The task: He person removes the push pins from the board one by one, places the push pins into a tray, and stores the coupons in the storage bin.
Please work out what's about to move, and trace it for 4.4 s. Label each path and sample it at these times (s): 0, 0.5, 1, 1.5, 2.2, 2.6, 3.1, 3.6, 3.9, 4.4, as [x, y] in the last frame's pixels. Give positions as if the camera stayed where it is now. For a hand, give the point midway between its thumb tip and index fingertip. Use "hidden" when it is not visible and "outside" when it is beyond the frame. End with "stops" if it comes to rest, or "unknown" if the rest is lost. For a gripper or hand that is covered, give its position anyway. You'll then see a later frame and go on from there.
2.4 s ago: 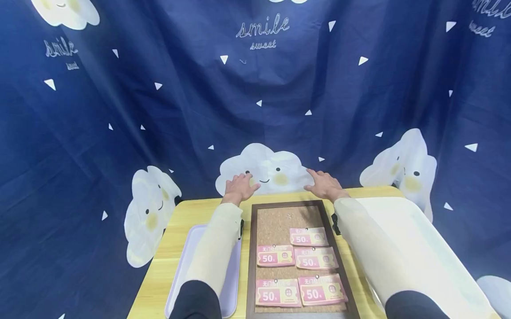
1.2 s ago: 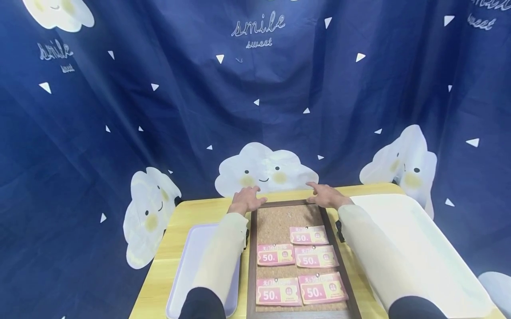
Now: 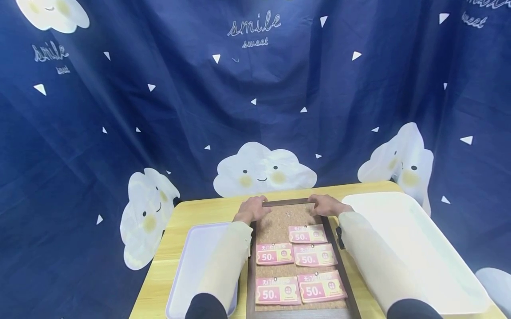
left hand: [268, 204] [271, 208] [275, 212] [276, 213] [280, 220] [284, 222] [288, 222] [293, 224] stops
right hand: [309, 210] [311, 216] [312, 218] [312, 221] [313, 227] [316, 228] [317, 229] [316, 225] stops

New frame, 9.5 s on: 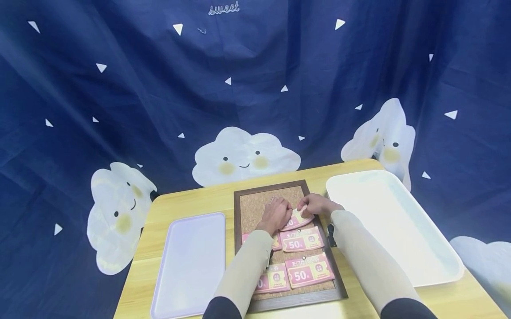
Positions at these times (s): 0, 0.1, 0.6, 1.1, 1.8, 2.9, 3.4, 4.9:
pink 50-yuan coupon: [297, 219] [297, 219] [297, 218] [296, 215] [295, 207] [298, 198] [301, 195] [313, 194]
left hand: [289, 211] [289, 211] [288, 212] [284, 211] [279, 206] [265, 204] [261, 204] [236, 204]
right hand: [301, 215] [301, 215] [301, 214] [299, 208] [298, 201] [307, 189] [311, 186] [325, 183]

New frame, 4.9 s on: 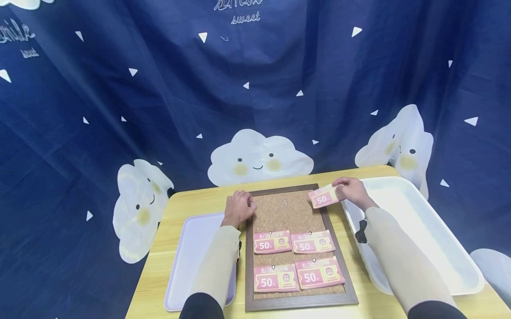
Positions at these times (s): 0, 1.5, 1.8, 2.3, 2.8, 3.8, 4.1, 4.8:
pink 50-yuan coupon: [325, 197] [336, 194] [336, 193] [342, 194] [345, 195] [350, 200] [352, 202] [355, 204]
left hand: [249, 204] [237, 211] [235, 214] [232, 216] [228, 219] [224, 224] stops
right hand: [338, 186] [350, 190] [350, 192] [354, 194] [355, 198] [362, 204] [365, 206] [369, 206]

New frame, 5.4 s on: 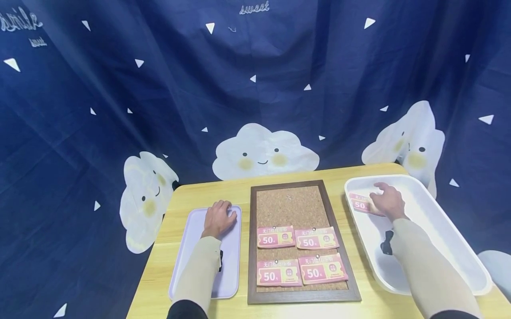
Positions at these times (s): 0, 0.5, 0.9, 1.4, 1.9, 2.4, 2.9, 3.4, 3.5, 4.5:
left hand: [230, 210] [235, 206] [236, 205] [240, 205] [245, 203] [251, 204] [254, 209] [257, 210] [258, 211] [262, 215]
right hand: [374, 190] [366, 180] [360, 175] [348, 173] [342, 173] [333, 175] [325, 178] [317, 182] [317, 183] [305, 193]

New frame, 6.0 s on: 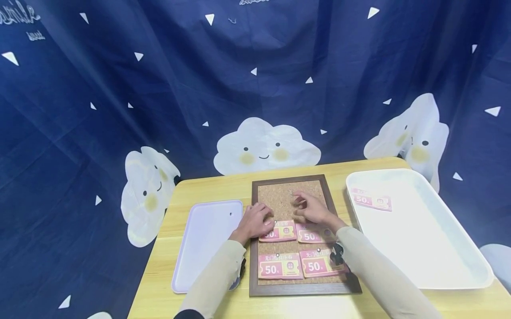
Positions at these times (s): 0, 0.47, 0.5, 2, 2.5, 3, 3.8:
right hand: [292, 204] [288, 212] [288, 213] [285, 228] stops

